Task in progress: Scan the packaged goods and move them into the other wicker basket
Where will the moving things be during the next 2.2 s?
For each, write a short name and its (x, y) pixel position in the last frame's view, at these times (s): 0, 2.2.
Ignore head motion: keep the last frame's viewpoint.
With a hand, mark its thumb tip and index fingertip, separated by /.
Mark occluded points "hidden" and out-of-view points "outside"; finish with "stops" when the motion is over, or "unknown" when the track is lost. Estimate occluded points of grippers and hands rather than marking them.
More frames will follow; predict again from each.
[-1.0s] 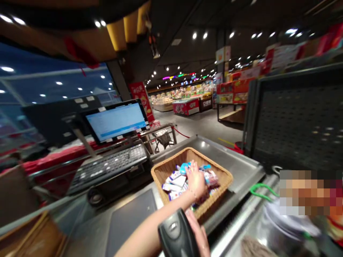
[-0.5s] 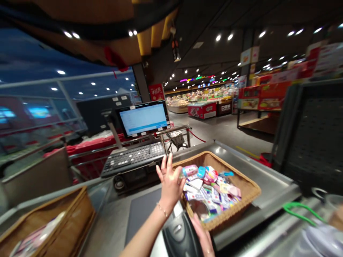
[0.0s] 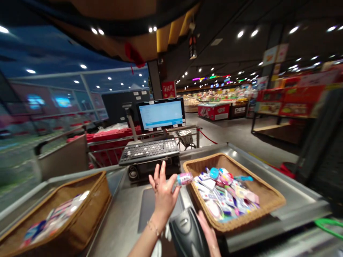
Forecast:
small pink bottle with blue cap: (184, 179) (133, 199)
black handheld barcode scanner: (187, 231) (149, 253)
left hand: (176, 183)/(177, 177) (123, 209)/(125, 201)
right hand: (196, 229)/(193, 209) (158, 250)/(158, 224)

